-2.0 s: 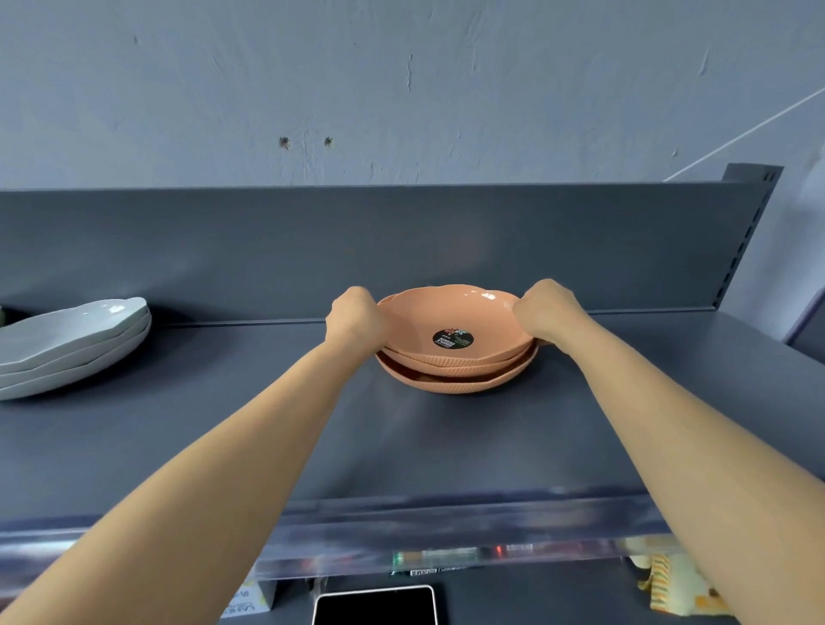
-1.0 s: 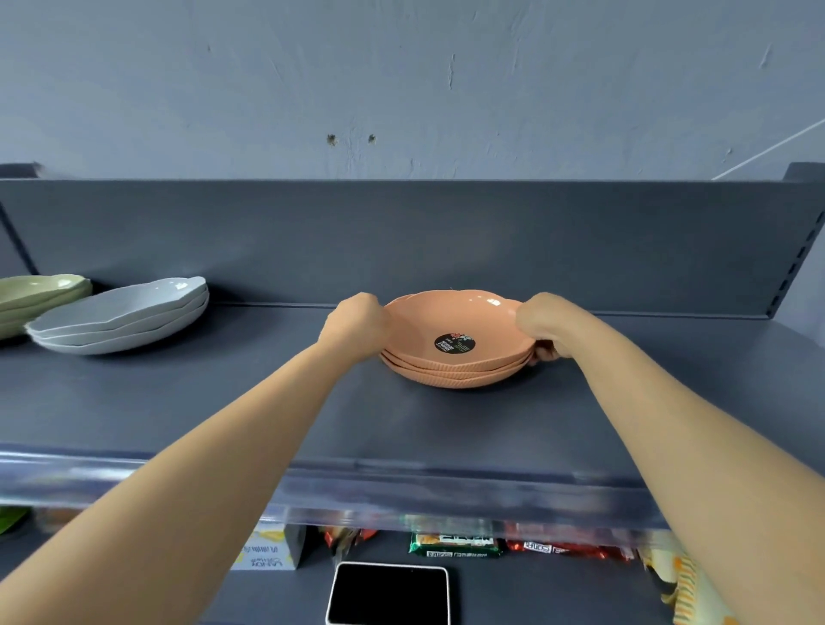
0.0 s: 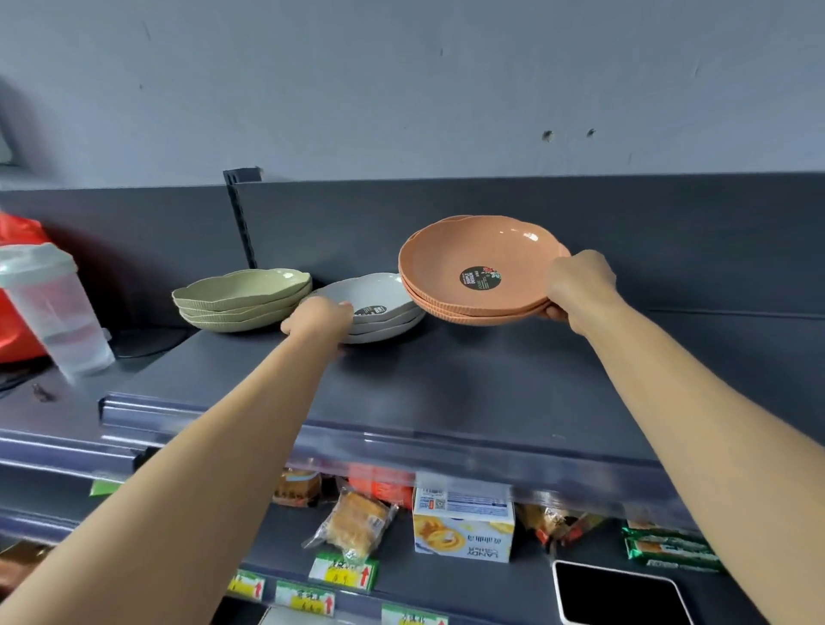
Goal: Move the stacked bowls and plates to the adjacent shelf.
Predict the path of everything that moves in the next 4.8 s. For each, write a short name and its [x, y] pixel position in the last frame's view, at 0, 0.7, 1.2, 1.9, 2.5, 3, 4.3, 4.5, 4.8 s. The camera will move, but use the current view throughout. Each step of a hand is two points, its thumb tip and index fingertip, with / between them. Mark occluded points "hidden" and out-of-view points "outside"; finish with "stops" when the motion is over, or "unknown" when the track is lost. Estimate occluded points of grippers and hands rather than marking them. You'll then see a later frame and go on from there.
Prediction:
stack of orange plates: [482, 269] [547, 271] [809, 349] hidden hidden hidden hidden hidden hidden
stack of light gray plates: [367, 308] [416, 312] [588, 344] hidden hidden hidden hidden hidden hidden
left hand: [336, 311]/[334, 326] [362, 330]/[376, 317] [510, 336]/[533, 342] unknown
right hand: [562, 279]/[553, 273] [636, 292]/[629, 283] outside unknown

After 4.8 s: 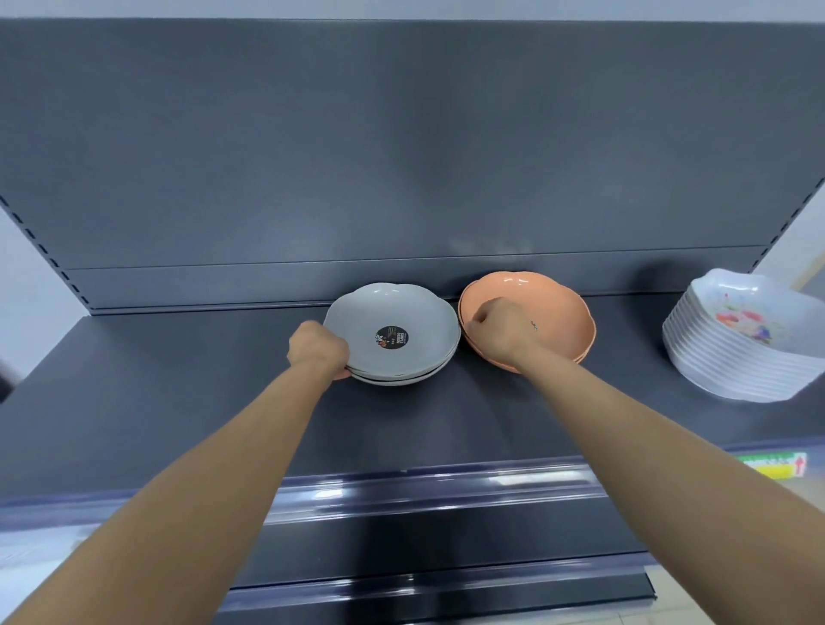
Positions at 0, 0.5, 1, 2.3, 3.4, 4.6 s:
stack of light gray plates: [392, 334] [387, 328] [390, 333] [367, 347] stops
left hand: [330, 349]/[334, 344] [327, 345]/[333, 339] [322, 351]/[334, 347] outside unknown
right hand: [475, 322]/[476, 333] [441, 330]/[460, 344] [461, 351]/[458, 343] [67, 294]/[80, 266] unknown

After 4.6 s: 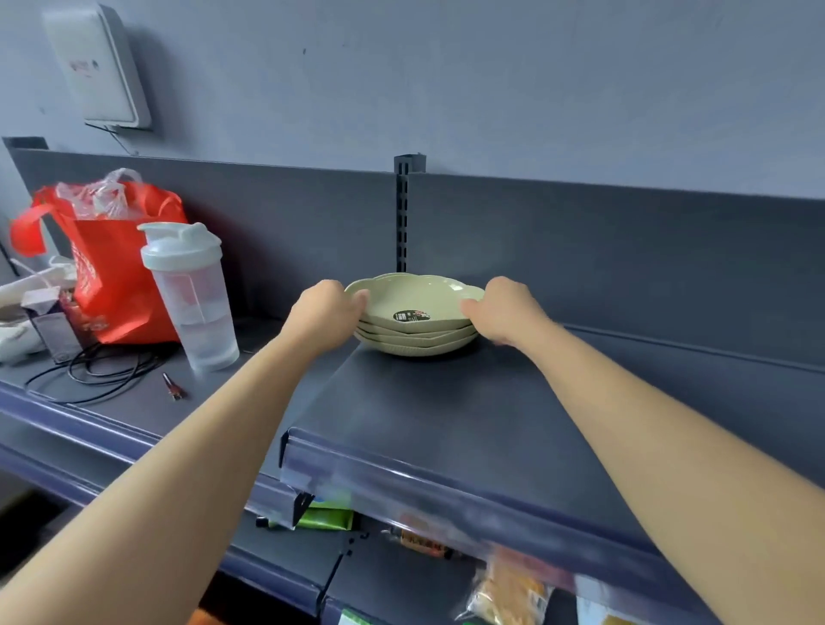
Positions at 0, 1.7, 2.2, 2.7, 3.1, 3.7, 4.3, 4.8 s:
left hand: [358, 293]/[340, 319] outside unknown

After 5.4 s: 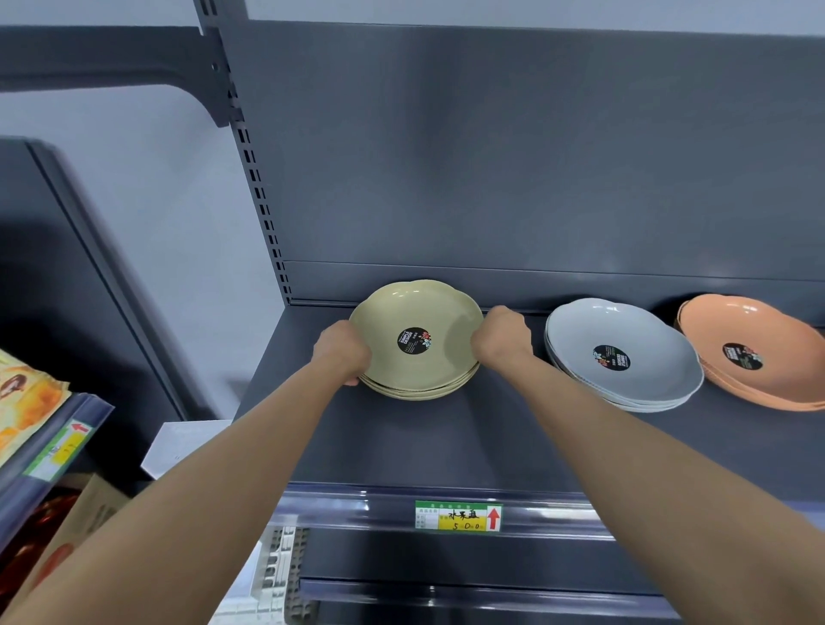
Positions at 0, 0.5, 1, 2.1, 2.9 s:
left hand: [348, 363]/[352, 358] [347, 363]/[353, 365] [385, 312]/[381, 301] [591, 361]/[562, 354] [636, 383]/[614, 363]
right hand: [489, 338]/[486, 333] [487, 341]/[484, 341] [498, 322]/[509, 330] [690, 369]/[704, 361] [739, 381]/[732, 364]

